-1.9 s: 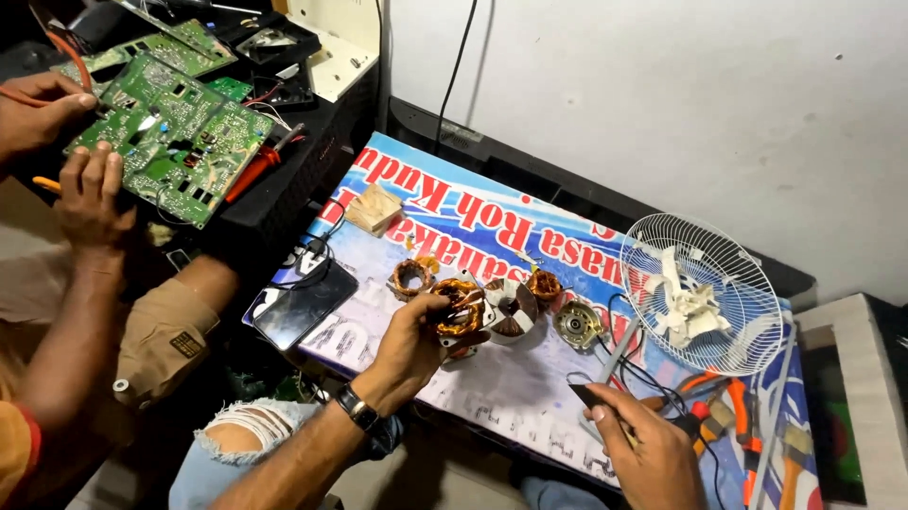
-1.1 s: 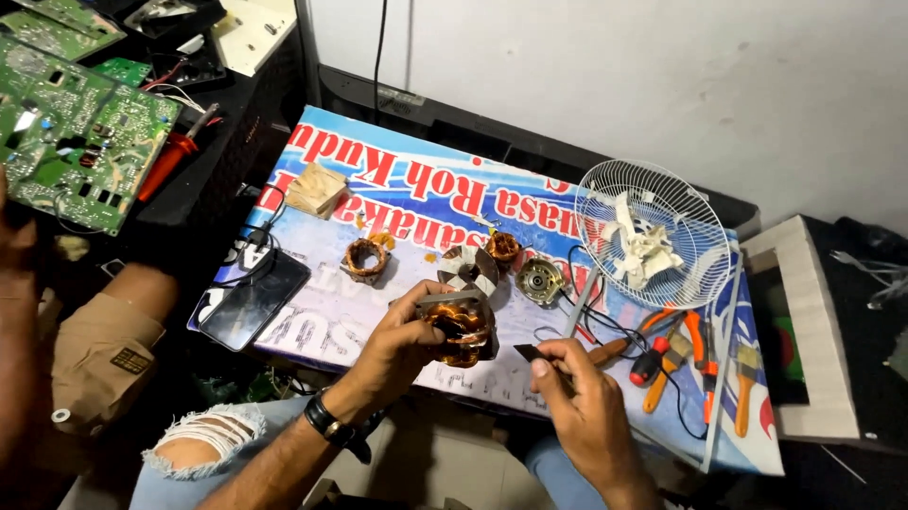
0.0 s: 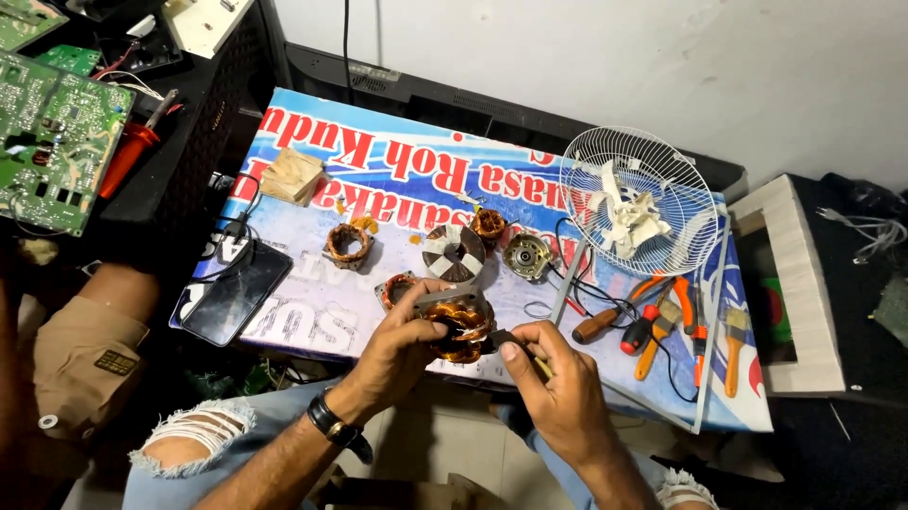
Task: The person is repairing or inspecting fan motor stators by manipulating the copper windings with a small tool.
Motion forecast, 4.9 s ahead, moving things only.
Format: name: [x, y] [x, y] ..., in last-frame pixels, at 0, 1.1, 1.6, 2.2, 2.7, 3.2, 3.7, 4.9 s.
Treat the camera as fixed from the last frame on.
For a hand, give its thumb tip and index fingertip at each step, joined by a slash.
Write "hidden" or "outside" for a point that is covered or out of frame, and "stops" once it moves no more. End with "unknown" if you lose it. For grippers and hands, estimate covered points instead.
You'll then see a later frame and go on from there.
yellow-handled utility knife: [526, 354] [521, 379] [533, 358] [521, 356] [509, 350] [510, 348] [536, 352] [524, 357]
left hand: [443, 333]/[454, 295] [452, 341]/[464, 306] [452, 325]/[459, 296] [452, 322]/[452, 292] [453, 325]/[448, 298] [450, 321]/[447, 294] [471, 360]/[473, 279] [450, 325]/[443, 275]
right hand: [507, 347]/[513, 349] [498, 373]/[512, 376] [513, 351]/[518, 348] [504, 350]/[511, 345] [495, 343]/[510, 354] [495, 342]/[506, 351] [513, 343]/[516, 354] [507, 351]/[512, 357]

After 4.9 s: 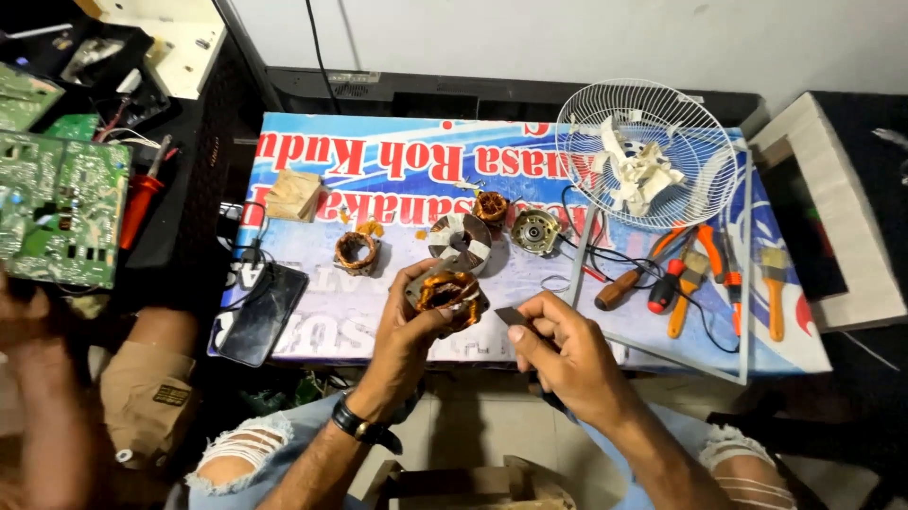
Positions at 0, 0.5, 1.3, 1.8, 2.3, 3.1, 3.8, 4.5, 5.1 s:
large square stator with copper windings: [447, 296] [454, 301] [466, 312] [463, 313] [458, 301] [468, 314] [456, 313] [446, 331] [447, 340]
yellow-handled utility knife: [531, 333] [511, 355] [520, 329] [519, 332] [512, 332] [518, 321] [524, 320] [517, 339] [511, 347]
left hand: [450, 314]/[439, 265] [459, 322]/[447, 269] [475, 338]/[457, 279] [476, 340]/[461, 276] [468, 326]/[448, 265] [475, 336]/[457, 281] [460, 319]/[446, 269] [452, 319]/[451, 269] [447, 320]/[457, 278]
right hand: [512, 329]/[519, 335] [492, 332]/[494, 338] [504, 313]/[511, 336] [498, 317]/[504, 335] [495, 325]/[492, 331] [506, 310]/[510, 332] [505, 308]/[506, 324] [500, 331]/[501, 332] [493, 339]/[495, 343]

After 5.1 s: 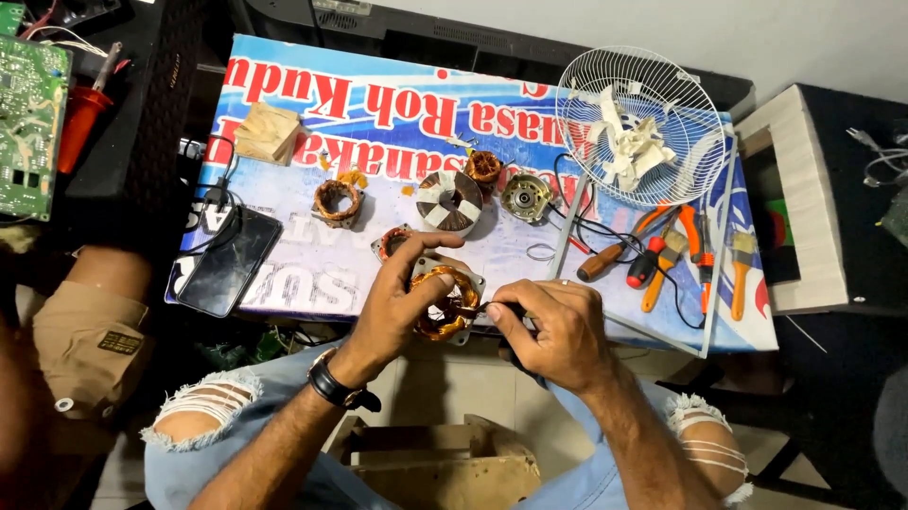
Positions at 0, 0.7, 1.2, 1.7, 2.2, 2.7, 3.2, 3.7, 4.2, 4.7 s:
yellow-handled utility knife: [511, 312] [508, 319] [505, 328] [502, 324] [491, 333] [515, 313] [499, 309] [492, 325] [486, 347] [512, 301]
left hand: [448, 280]/[457, 236] [447, 284]/[461, 244] [448, 294]/[465, 257] [451, 291]/[461, 245] [450, 291]/[451, 229] [454, 284]/[460, 233] [443, 279]/[442, 222] [453, 291]/[450, 234] [459, 311]/[462, 261] [449, 265]/[452, 250]
right hand: [492, 302]/[494, 307] [486, 307]/[490, 314] [482, 317]/[485, 322] [474, 319]/[487, 326] [458, 331]/[471, 338] [485, 302]/[495, 313] [477, 299]/[474, 300] [476, 314]/[476, 319] [460, 354]/[484, 345] [493, 299]/[495, 296]

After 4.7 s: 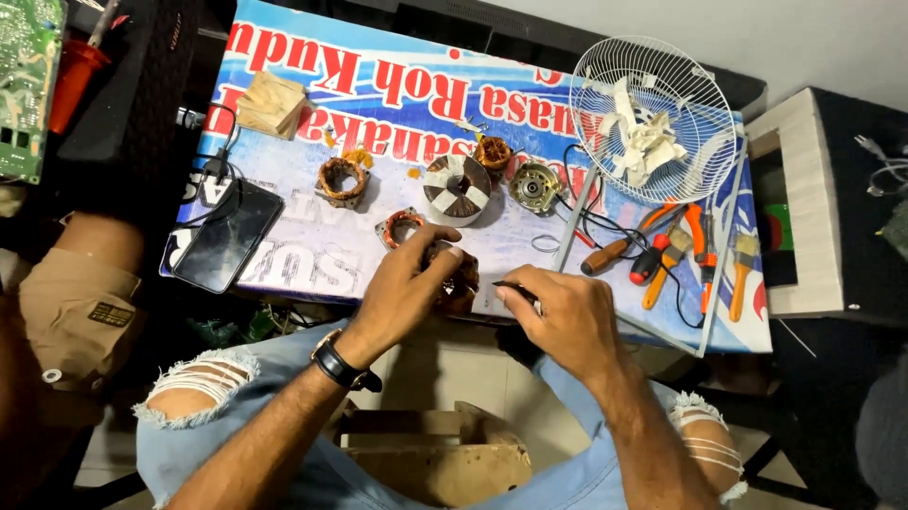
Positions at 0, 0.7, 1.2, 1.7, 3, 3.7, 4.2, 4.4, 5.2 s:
large square stator with copper windings: [450, 279] [440, 253] [441, 255] [439, 260] [465, 309] [449, 306] [446, 310] [447, 297] [437, 264]
yellow-handled utility knife: [522, 292] [506, 265] [502, 268] [498, 268] [529, 319] [521, 311] [530, 319] [520, 312] [509, 287]
left hand: [461, 251]/[463, 236] [447, 250]/[431, 222] [446, 248]/[430, 222] [446, 258]/[431, 230] [463, 306]/[482, 280] [450, 300]/[471, 281] [448, 307]/[476, 289] [444, 290]/[472, 271] [437, 273]/[445, 220]
right hand: [503, 289]/[504, 286] [517, 274]/[499, 260] [512, 271]/[496, 262] [504, 268]/[490, 263] [525, 316]/[512, 323] [489, 314]/[537, 327] [502, 327]/[527, 343] [493, 317]/[525, 334] [502, 280]/[500, 303]

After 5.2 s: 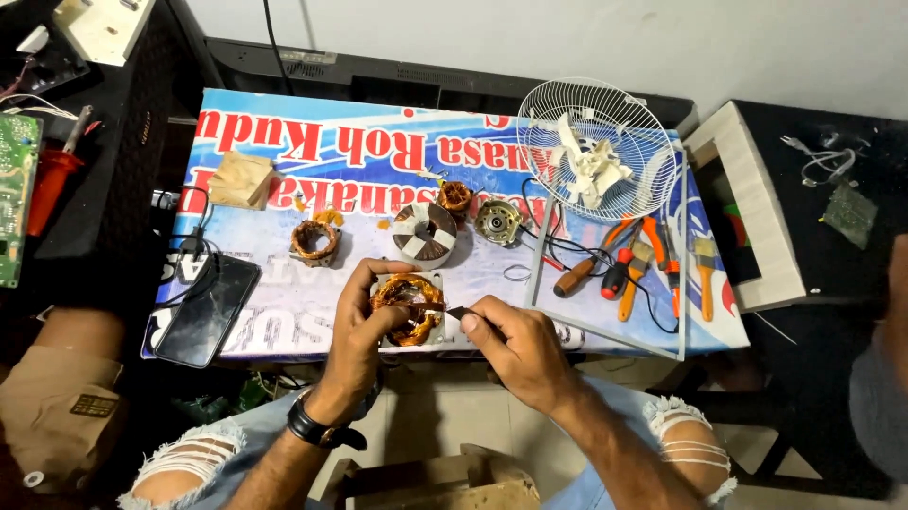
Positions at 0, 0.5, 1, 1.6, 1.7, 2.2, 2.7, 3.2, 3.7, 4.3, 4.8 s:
large square stator with copper windings: [407, 309] [418, 309] [422, 321] [415, 314] [417, 314] [412, 313] [414, 313] [419, 314] [420, 320] [416, 315] [412, 309]
left hand: [407, 318]/[411, 267] [417, 319]/[409, 269] [426, 335]/[422, 282] [422, 322]/[410, 272] [425, 324]/[413, 274] [416, 320]/[402, 273] [419, 322]/[405, 277] [416, 324]/[405, 281] [421, 325]/[414, 280] [418, 324]/[413, 277] [411, 317]/[406, 270]
right hand: [471, 315]/[473, 338] [472, 312]/[470, 343] [466, 326]/[467, 359] [465, 323]/[467, 355] [465, 322]/[467, 354] [461, 324]/[459, 356] [462, 321]/[456, 353] [464, 320]/[467, 353] [455, 319]/[478, 350] [446, 332]/[472, 351] [463, 317]/[463, 345]

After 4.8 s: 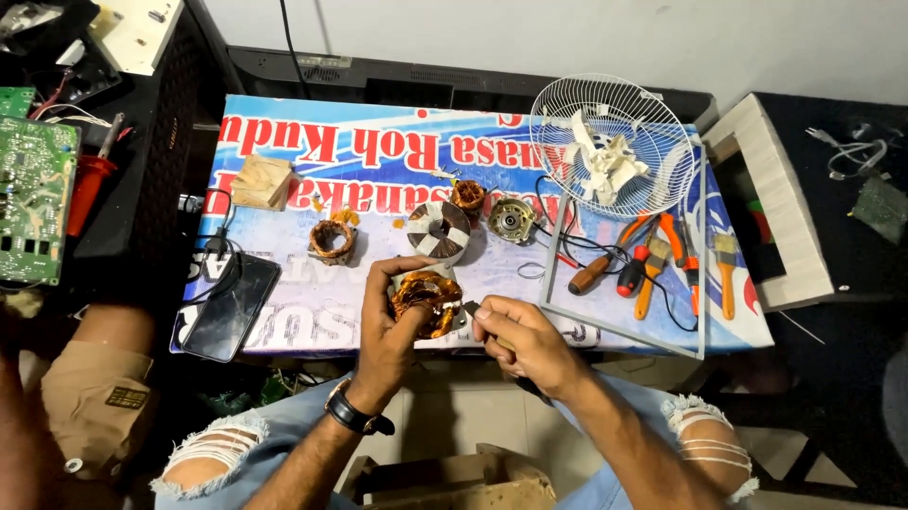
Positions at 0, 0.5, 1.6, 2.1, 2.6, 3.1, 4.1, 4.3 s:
yellow-handled utility knife: [497, 333] [483, 317] [484, 315] [489, 318] [490, 323] [489, 322] [480, 313] [478, 316]
left hand: [426, 310]/[421, 264] [427, 304]/[415, 260] [426, 314]/[420, 266] [432, 321]/[432, 273] [432, 331]/[439, 279] [427, 323]/[433, 272] stops
right hand: [478, 311]/[477, 338] [476, 310]/[471, 337] [476, 307]/[471, 335] [467, 306]/[485, 341] [474, 321]/[499, 353] [473, 318]/[488, 354] [476, 314]/[476, 316] [472, 316]/[474, 315]

